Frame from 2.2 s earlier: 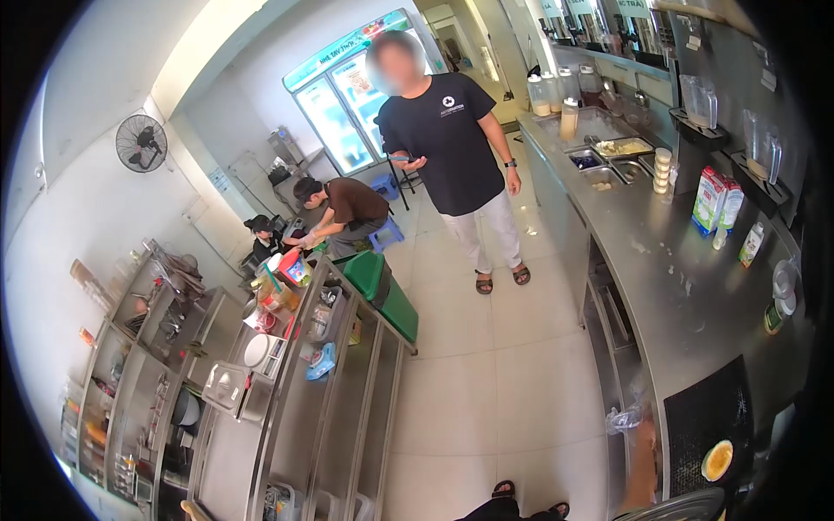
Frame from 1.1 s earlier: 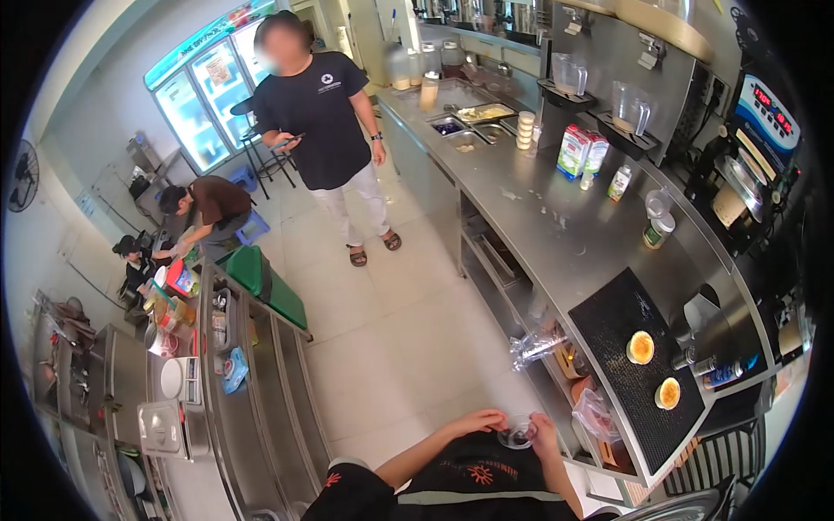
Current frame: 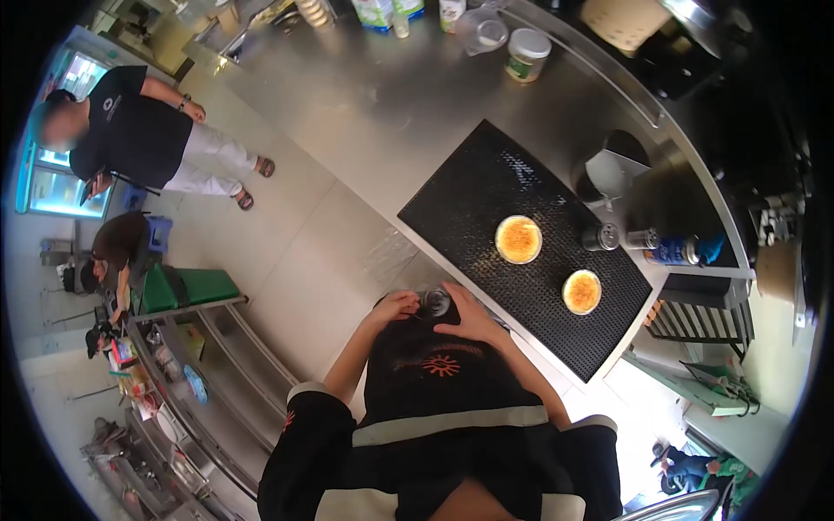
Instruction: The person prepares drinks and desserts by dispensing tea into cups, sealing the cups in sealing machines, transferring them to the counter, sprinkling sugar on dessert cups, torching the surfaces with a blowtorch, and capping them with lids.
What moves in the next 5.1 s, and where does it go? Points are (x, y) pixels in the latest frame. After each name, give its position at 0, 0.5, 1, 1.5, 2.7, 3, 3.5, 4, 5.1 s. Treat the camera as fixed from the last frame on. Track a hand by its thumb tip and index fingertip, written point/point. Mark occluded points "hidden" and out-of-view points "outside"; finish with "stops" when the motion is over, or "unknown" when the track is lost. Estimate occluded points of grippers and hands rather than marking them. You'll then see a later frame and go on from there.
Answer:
clear plastic lid: (434, 303) (392, 228) hidden hidden hidden hidden hidden hidden hidden
clear dome lid: hidden hidden hidden hidden hidden hidden (415, 381) (460, 354) (469, 192)
clear dome lid: hidden hidden hidden hidden hidden hidden hidden (471, 338) (517, 235)
left hand: (415, 296)/(421, 300) (392, 221)/(399, 222) (453, 221)/(455, 208) (447, 239)/(446, 219) (353, 390)/(355, 383) (351, 377)/(354, 370) (422, 382)/(430, 378) (459, 337)/(470, 340) (453, 161)/(451, 156)
right hand: (438, 328)/(446, 283) (443, 347)/(454, 337) (486, 298)/(492, 294) (508, 290)/(516, 288) (524, 304)/(531, 307) (522, 313)/(529, 314) (437, 379)/(442, 378) (450, 362)/(472, 323) (508, 259)/(530, 214)

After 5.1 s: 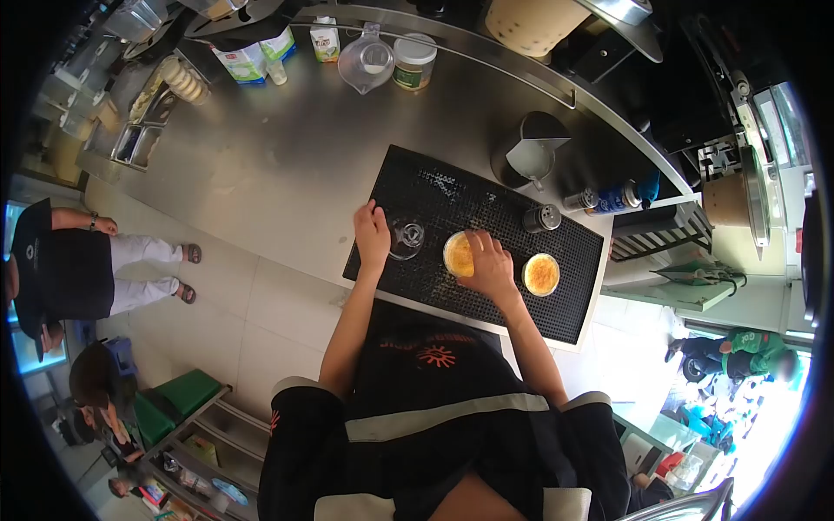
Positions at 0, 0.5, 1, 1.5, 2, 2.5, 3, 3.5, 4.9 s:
caramelized dessert cup: (541, 275) (541, 275) (541, 275) (541, 275) (541, 275) (537, 273) (538, 274) (537, 274) (796, 191)
clear dome lid: (407, 238) (407, 238) (407, 238) (386, 259) (580, 287) (554, 276) (552, 277) (548, 277) hidden
left hand: (377, 206)/(372, 201) (441, 252)/(443, 249) (440, 248)/(444, 246) (388, 301)/(393, 295) (508, 302)/(510, 302) (517, 259)/(524, 260) (525, 264)/(526, 261) (519, 264)/(518, 259) unknown
right hand: (464, 279)/(470, 231) (462, 274)/(461, 233) (460, 278)/(458, 232) (391, 276)/(375, 245) (560, 305)/(582, 270) (540, 299)/(553, 258) stops

